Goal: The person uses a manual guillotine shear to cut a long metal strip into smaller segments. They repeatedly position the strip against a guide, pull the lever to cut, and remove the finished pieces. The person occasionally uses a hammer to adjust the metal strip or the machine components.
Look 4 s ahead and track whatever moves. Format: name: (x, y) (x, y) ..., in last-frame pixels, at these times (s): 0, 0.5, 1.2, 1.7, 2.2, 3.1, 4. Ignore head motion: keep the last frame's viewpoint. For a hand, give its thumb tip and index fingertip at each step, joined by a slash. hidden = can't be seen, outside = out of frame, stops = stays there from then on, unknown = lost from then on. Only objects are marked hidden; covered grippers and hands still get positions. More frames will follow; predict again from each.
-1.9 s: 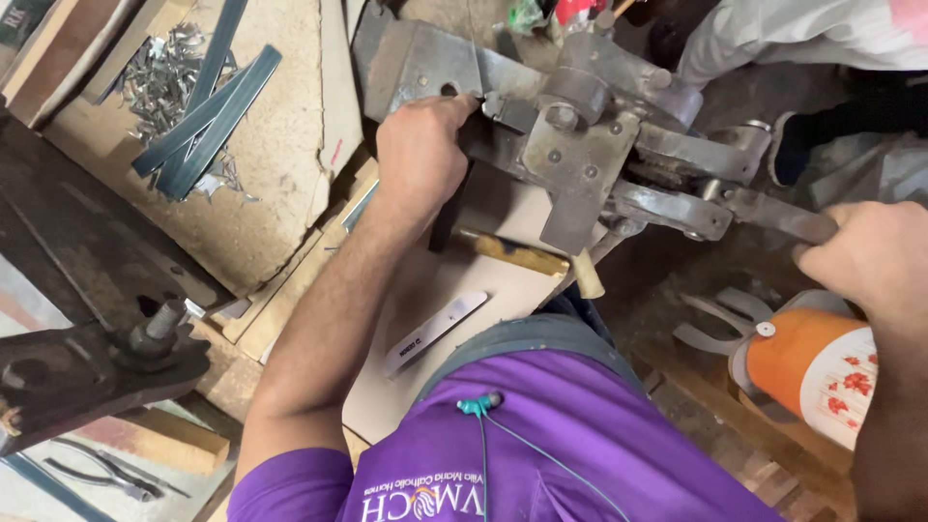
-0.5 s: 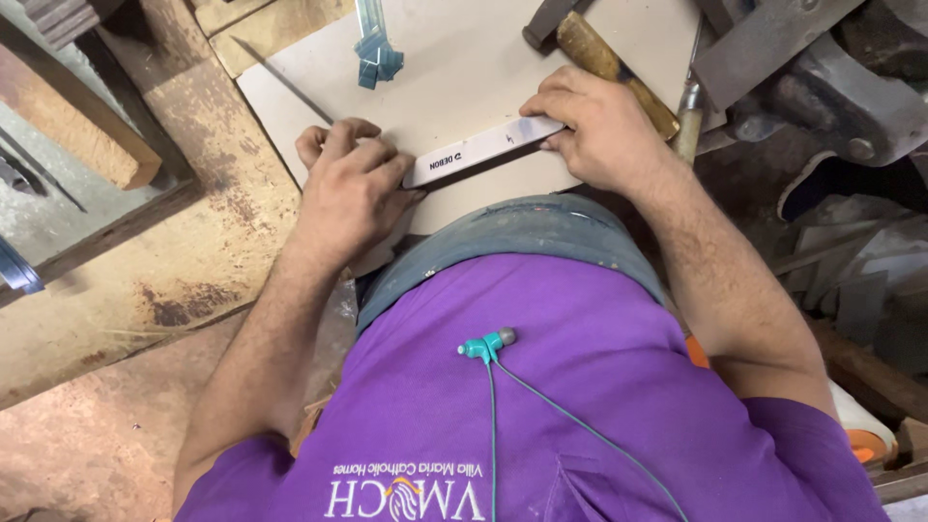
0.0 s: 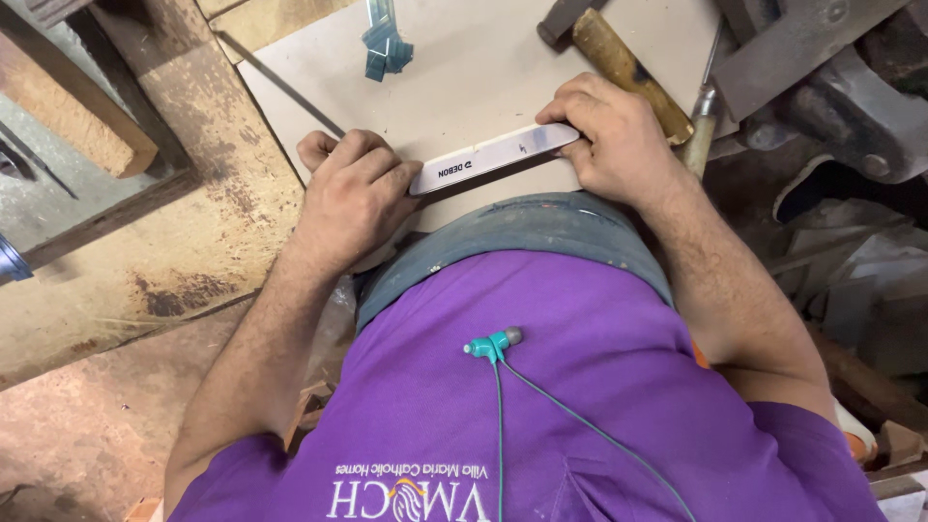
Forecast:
bent dark metal strip: (418, 197) (415, 200) (469, 195) outside outside outside outside
white DEBON template: (493, 157) (499, 161) (521, 166) stops
long steel machine lever: hidden hidden hidden (902, 226) (889, 241) (855, 239) (842, 256)
left hand: (410, 200)/(415, 166) (400, 178)/(402, 159) (401, 209)/(431, 204) outside outside outside outside
right hand: (560, 138)/(546, 115) (572, 139)/(548, 120) (763, 197)/(835, 167) (857, 250)/(912, 254) (911, 275)/outside (868, 261)/(884, 263) (837, 270)/(858, 274)

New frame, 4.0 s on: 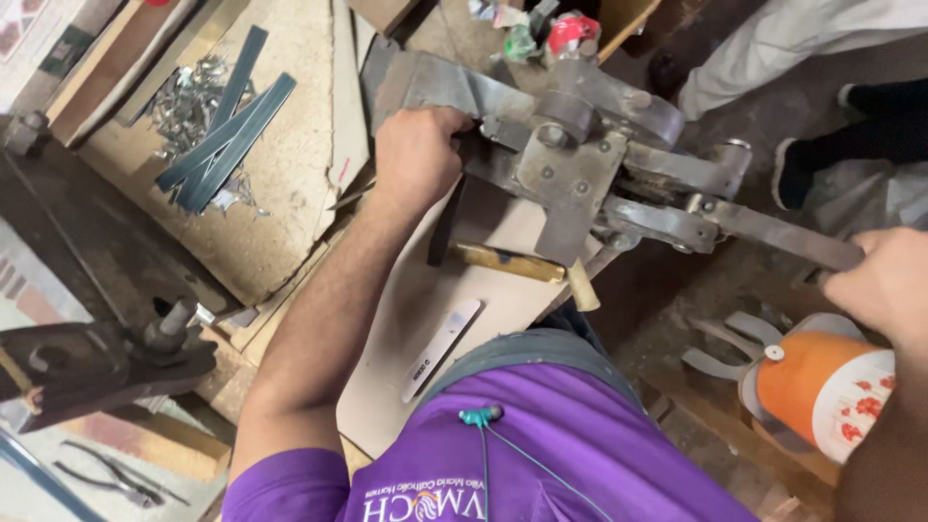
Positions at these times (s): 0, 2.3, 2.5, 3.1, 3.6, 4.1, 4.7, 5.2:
bent dark metal strip: (477, 116) (457, 389) (454, 401) (410, 385) (350, 344) (346, 307) (343, 306) (467, 153)
white DEBON template: (442, 348) (442, 348) (442, 348) (428, 354) (403, 348) (414, 329) (444, 300) (430, 319)
long steel machine lever: (812, 245) (826, 208) stops
left hand: (449, 135)/(468, 118) (418, 400)/(443, 384) (436, 412)/(443, 402) (406, 393)/(385, 379) (378, 353)/(342, 322) (379, 335)/(350, 298) (369, 322)/(348, 308) (439, 173)/(458, 156)
right hand: (805, 265)/(833, 256) (712, 231)/(685, 236) (539, 334)/(529, 306) (471, 323)/(444, 315) (473, 350)/(439, 329) (477, 353)/(458, 314) (487, 347)/(482, 307) (744, 245)/(789, 215)

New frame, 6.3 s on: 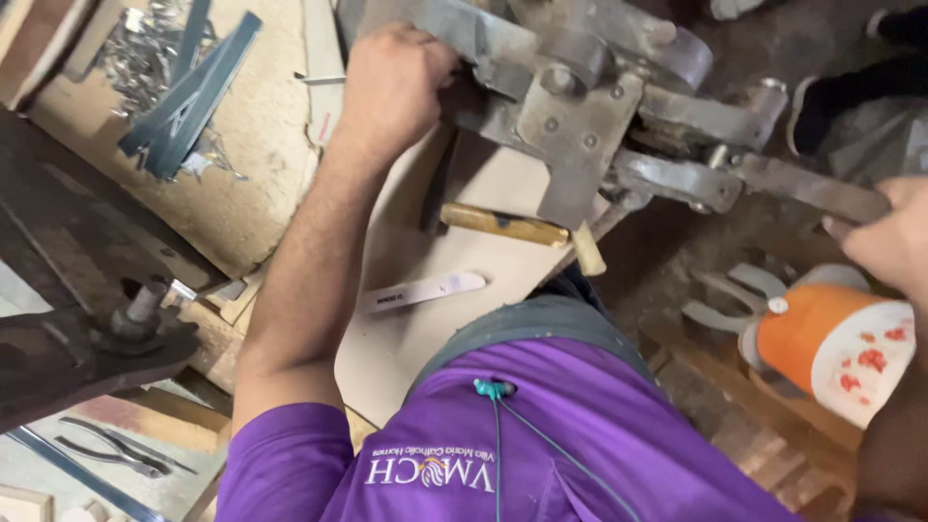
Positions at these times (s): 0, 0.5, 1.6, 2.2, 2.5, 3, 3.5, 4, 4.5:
bent dark metal strip: (473, 58) (477, 51) (364, 224) (311, 201) (405, 153) (413, 179) (400, 170) (393, 208) (395, 259)
white DEBON template: (420, 291) (420, 291) (405, 309) (500, 212) (515, 185) (456, 204) (454, 216) (456, 241) (464, 267)
long steel machine lever: (834, 196) (831, 198) (879, 229) (879, 229) (879, 229) (879, 229) (879, 229) (879, 229) hidden
left hand: (439, 77)/(436, 74) (441, 83)/(442, 79) (382, 255)/(356, 234) (335, 232)/(310, 197) (408, 184)/(400, 136) (397, 195)/(401, 144) (397, 197)/(397, 153) (381, 212)/(394, 211) (392, 270)/(390, 263)
right hand: (816, 219)/(843, 218) (817, 231)/(842, 226) (446, 308)/(441, 295) (522, 290)/(535, 249) (500, 284)/(523, 230) (462, 310)/(470, 234) (473, 314)/(471, 226) (488, 315)/(469, 245) (517, 306)/(472, 266)

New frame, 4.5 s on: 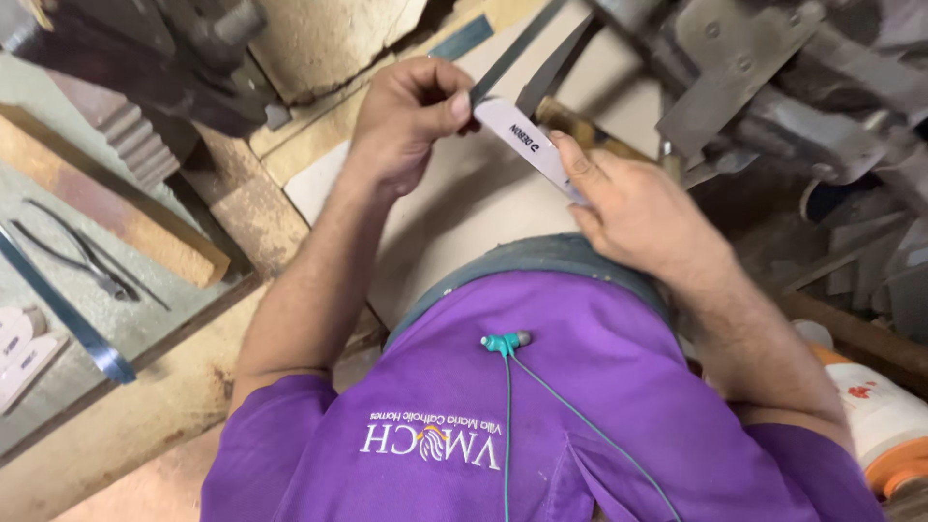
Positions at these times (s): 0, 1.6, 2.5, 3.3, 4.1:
bent dark metal strip: (478, 96) hidden outside outside outside
white DEBON template: (534, 148) (510, 158) stops
long steel machine lever: hidden (925, 202) outside (902, 214) outside
left hand: (472, 104)/(469, 101) outside outside outside outside
right hand: (573, 206)/(555, 136) (874, 240)/(925, 230) (879, 247)/(911, 243) (879, 263)/(899, 259) (917, 250)/(915, 229)

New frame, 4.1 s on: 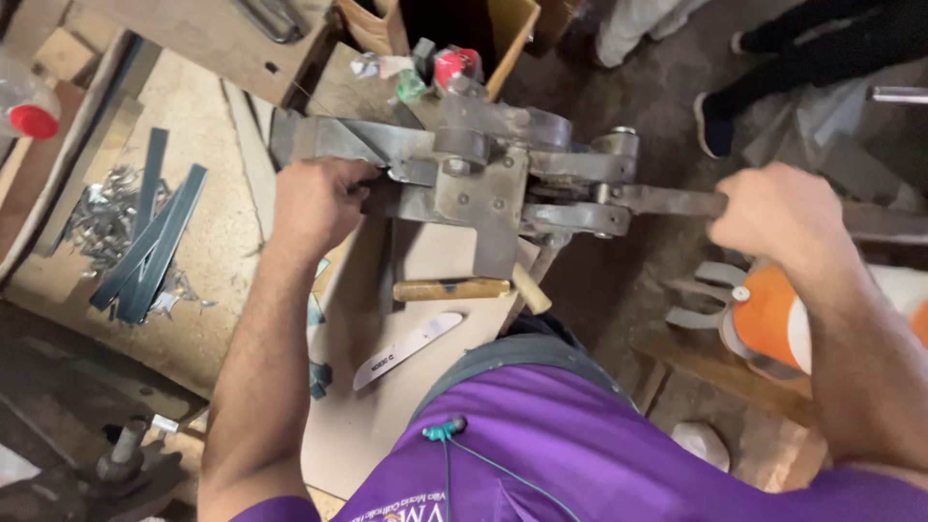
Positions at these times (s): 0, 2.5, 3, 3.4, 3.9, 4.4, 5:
bent dark metal strip: (383, 164) (357, 391) (357, 391) (357, 391) (357, 391) (350, 392) (294, 398)
white DEBON template: (407, 349) (426, 334) (432, 330) (435, 326) (429, 332) (423, 335) (391, 337)
pile of small blue metal pieces: (319, 377) (319, 377) (323, 380) (327, 383) (300, 415) (272, 450) (272, 450)
right hand: (728, 229)/(722, 205) (454, 337)/(432, 327) (453, 337)/(431, 328) (453, 335)/(433, 325) (446, 343)/(420, 328) (443, 347)/(418, 331) (424, 355)/(389, 351)

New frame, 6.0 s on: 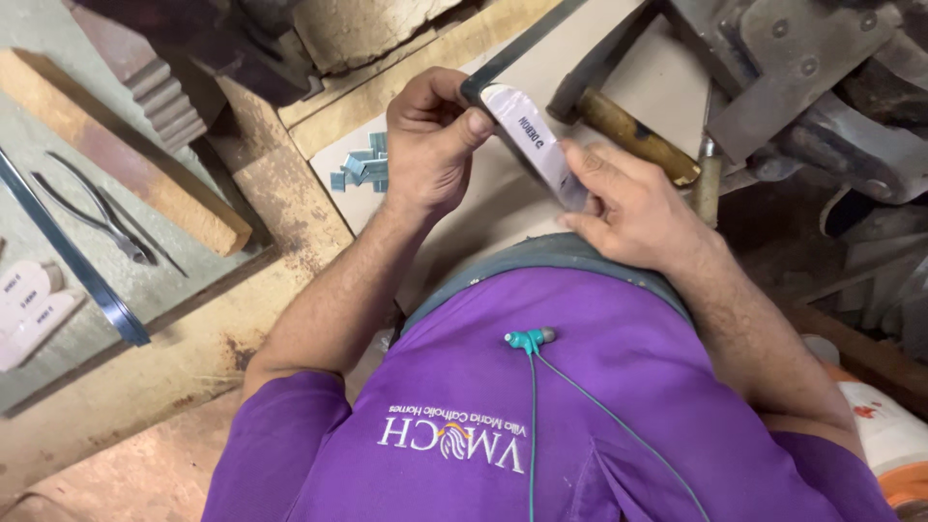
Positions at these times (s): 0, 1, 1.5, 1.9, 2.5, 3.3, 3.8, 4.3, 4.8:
bent dark metal strip: (473, 90) outside outside outside outside (432, 201) (449, 197) stops
white DEBON template: (539, 148) (508, 164) (508, 164) (508, 164) (508, 164) (527, 172) (520, 193) stops
left hand: (485, 119)/(475, 98) outside outside outside outside (436, 224)/(406, 182) (473, 212)/(447, 188) (481, 211)/(449, 196) (478, 213)/(449, 188)
right hand: (562, 226)/(560, 144) (915, 250)/outside (916, 233)/outside (923, 245)/outside (891, 252)/outside (589, 200)/(582, 169) (593, 220)/(576, 171) (569, 198)/(576, 174) (571, 206)/(571, 176)

